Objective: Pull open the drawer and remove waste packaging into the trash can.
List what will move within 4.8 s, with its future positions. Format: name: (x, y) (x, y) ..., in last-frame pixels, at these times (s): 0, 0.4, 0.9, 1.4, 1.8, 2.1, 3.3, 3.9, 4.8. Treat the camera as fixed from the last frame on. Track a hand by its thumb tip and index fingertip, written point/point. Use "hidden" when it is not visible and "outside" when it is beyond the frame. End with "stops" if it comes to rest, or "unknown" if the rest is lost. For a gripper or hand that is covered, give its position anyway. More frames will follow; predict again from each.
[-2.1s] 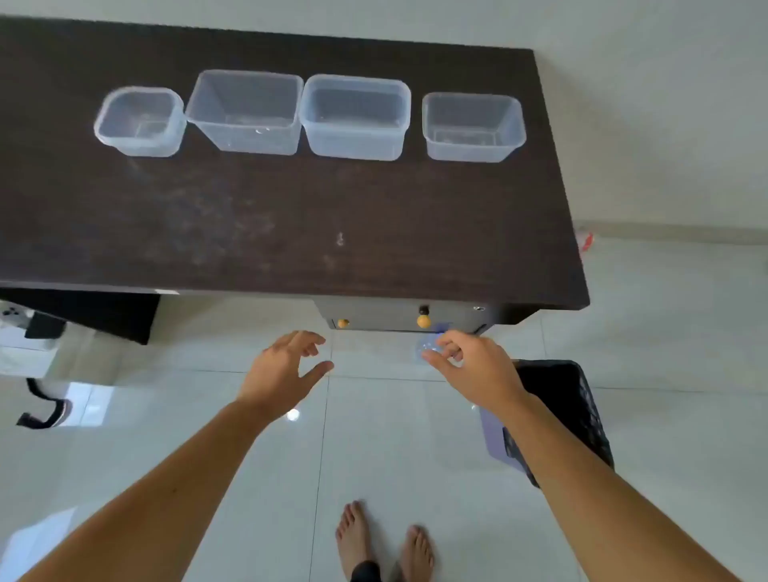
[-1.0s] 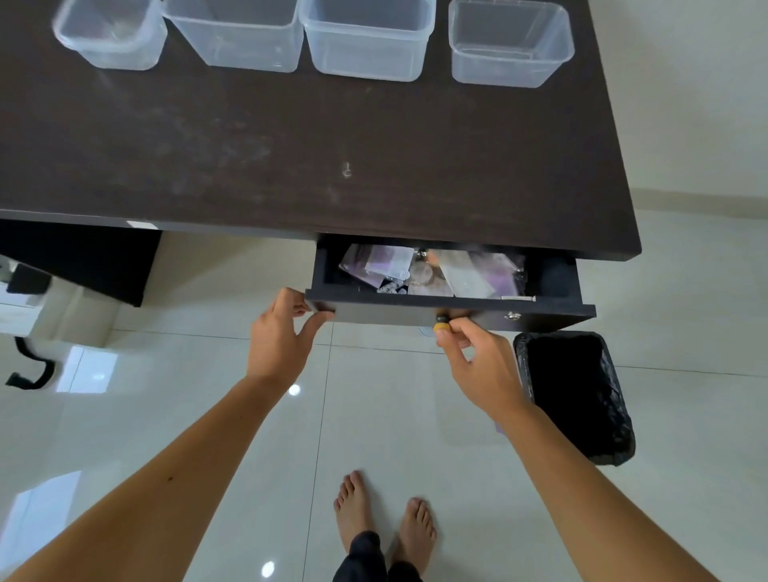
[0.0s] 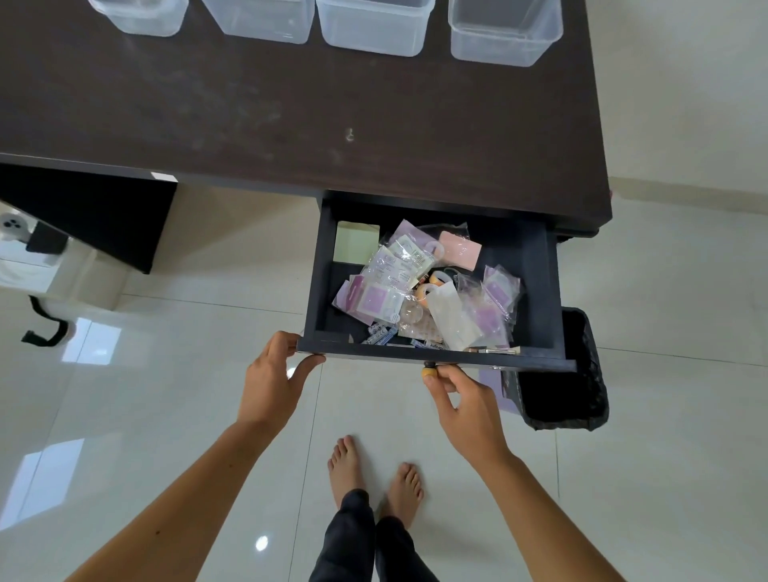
bunch of clear plastic wrappers: (391, 281) (391, 281) (389, 273) (397, 276) (403, 276) (402, 279) (404, 277) (412, 271) (386, 262)
left hand: (320, 360)/(301, 350) (325, 350)/(300, 328) (387, 298)/(368, 249) (384, 304)/(365, 253) (390, 285)/(383, 275) (393, 280)/(384, 279) (387, 281)/(387, 277) (405, 277)/(386, 255) (381, 268)/(370, 256)
right hand: (430, 376)/(430, 371) (448, 370)/(453, 364) (418, 259)/(428, 240) (421, 266)/(424, 260) (431, 261)/(428, 257) (430, 263)/(423, 259) (466, 250)/(466, 245) (477, 271)/(475, 256) (468, 249)/(466, 246)

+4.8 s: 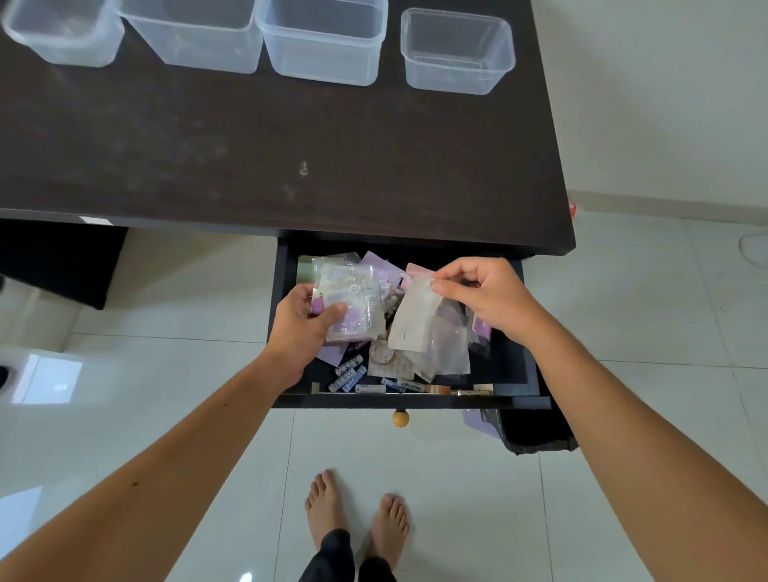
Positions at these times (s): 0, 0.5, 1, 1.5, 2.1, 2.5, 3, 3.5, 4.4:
bunch of clear plastic wrappers: (348, 301) (391, 314) (380, 322) (373, 324) (366, 323) (367, 325) (366, 324) (365, 320) (380, 318)
purple and clear plastic packets: (480, 326) (480, 326) (480, 326) (475, 310) (490, 321) (498, 347) (466, 341) (478, 318) (430, 318)
left hand: (344, 308)/(333, 293) (383, 318)/(370, 296) (365, 326)/(357, 304) (358, 325)/(348, 304) (350, 326)/(341, 304) (347, 327)/(340, 305) (346, 327)/(339, 306) (344, 321)/(339, 300) (357, 319)/(353, 300)
right hand: (433, 285)/(431, 282) (413, 283)/(415, 279) (475, 290)/(442, 283) (465, 312)/(445, 282) (466, 299)/(459, 285) (480, 342)/(468, 327) (462, 337)/(436, 302) (461, 315)/(456, 300) (403, 327)/(403, 314)

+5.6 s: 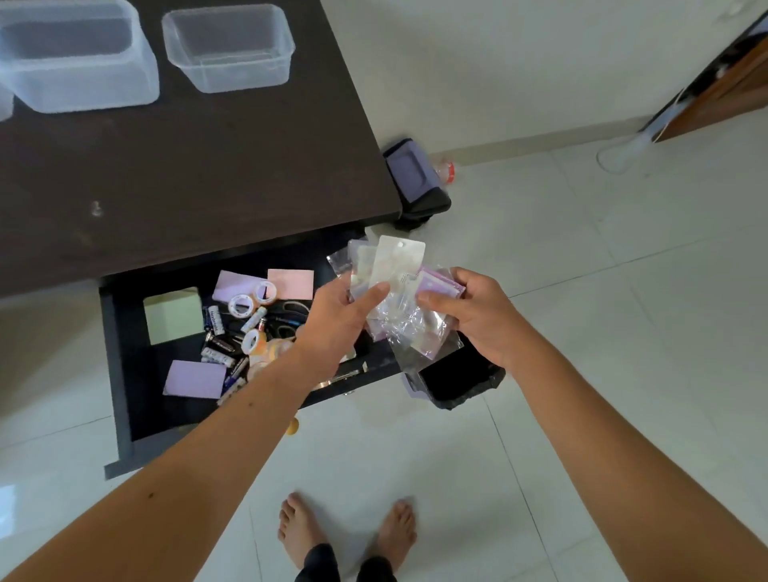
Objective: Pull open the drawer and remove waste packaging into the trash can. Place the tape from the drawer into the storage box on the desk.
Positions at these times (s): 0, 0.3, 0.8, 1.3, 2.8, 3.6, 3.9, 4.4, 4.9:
bunch of clear plastic wrappers: (398, 294) (462, 311) (506, 325) (489, 343) (451, 364) hidden hidden hidden hidden
purple and clear plastic packets: (434, 300) (492, 319) (531, 333) (506, 346) hidden hidden hidden hidden hidden
left hand: (386, 285)/(386, 279) (446, 298)/(446, 303) (490, 314)/(483, 313) (480, 327)/(465, 332) (447, 320)/(439, 302) (239, 357)/(231, 332) (256, 354)/(244, 325) (261, 353)/(255, 321) (258, 351)/(264, 325)
right hand: (419, 301)/(423, 290) (476, 314)/(476, 298) (515, 334)/(517, 311) (495, 348)/(500, 334) (466, 308)/(469, 282) (305, 350)/(297, 316) (298, 345)/(290, 319) (290, 369)/(274, 329) (284, 375)/(274, 335)

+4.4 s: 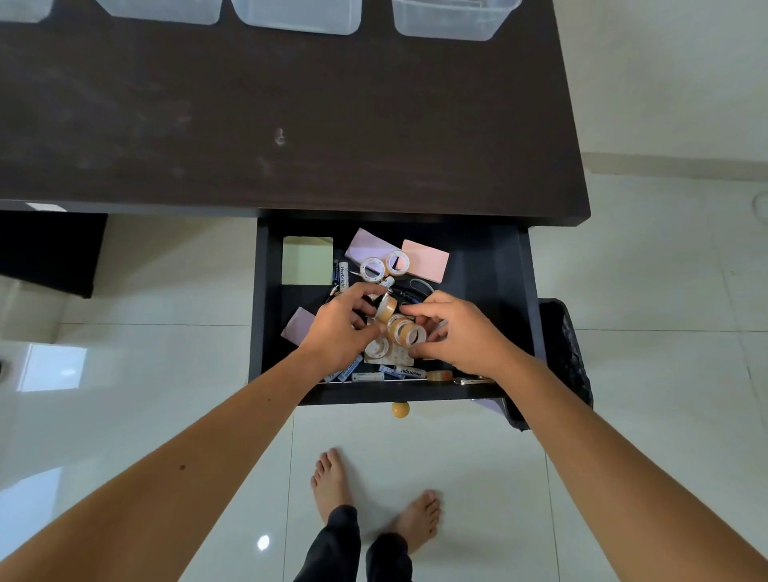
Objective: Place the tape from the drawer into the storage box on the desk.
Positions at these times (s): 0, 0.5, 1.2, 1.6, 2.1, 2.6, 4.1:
stack of yellowish tape rolls: (401, 326) (400, 328) (396, 319) (396, 308) (393, 298) (388, 297) (369, 290)
left hand: (383, 325)/(384, 290) (380, 322)/(390, 296) (369, 310)/(379, 301) (361, 298)/(372, 286) (367, 302)/(379, 293) (381, 310)/(380, 292) (380, 299)/(366, 274)
right hand: (409, 351)/(401, 305) (403, 355)/(399, 310) (401, 344)/(396, 317) (406, 323)/(403, 294) (399, 306)/(397, 280) (398, 303)/(403, 282) (394, 292)/(385, 281)

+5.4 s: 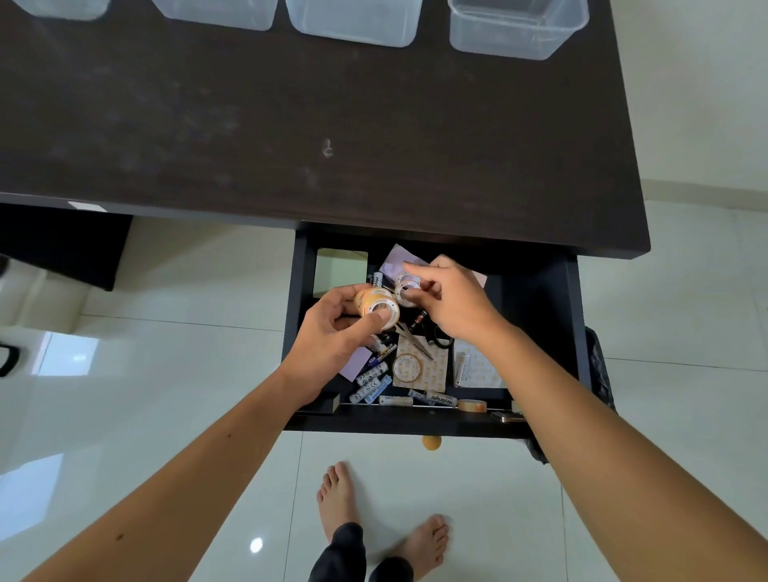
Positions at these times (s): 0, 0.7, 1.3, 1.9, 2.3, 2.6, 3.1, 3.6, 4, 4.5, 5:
bunch of yellowish tape rolls with white cores: (409, 288) (422, 324) (410, 368) (413, 373) (413, 376) (420, 377) (478, 388) (477, 389) (468, 389) (447, 382) (457, 384)
right hand: (405, 291)/(403, 262) (420, 322)/(412, 304) (410, 375)/(396, 345) (402, 395)/(399, 357) (401, 400)/(393, 364) (410, 389)/(403, 371) (471, 396)/(452, 389) (467, 400)/(450, 390) (457, 405)/(440, 393) (436, 402)/(419, 363) (451, 404)/(440, 381)

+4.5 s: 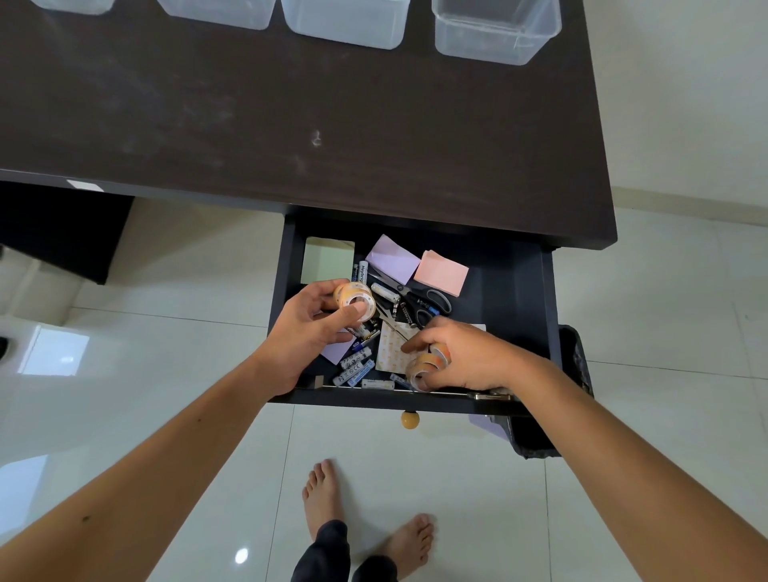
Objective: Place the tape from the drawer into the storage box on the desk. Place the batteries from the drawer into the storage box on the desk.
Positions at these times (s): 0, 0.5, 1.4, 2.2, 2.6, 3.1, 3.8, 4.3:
stack of yellowish tape rolls: (354, 301) (355, 301) (349, 301) (156, 112) outside outside outside outside
bunch of yellowish tape rolls with white cores: (427, 366) (437, 369) (428, 337) (262, 83) outside outside outside outside
left hand: (362, 308)/(352, 286) (362, 309)/(353, 286) (356, 310)/(347, 283) (146, 93)/(151, 91) outside outside outside outside
right hand: (415, 384)/(401, 348) (430, 386)/(420, 366) (413, 350)/(407, 332) (227, 78)/(224, 64) outside outside outside outside

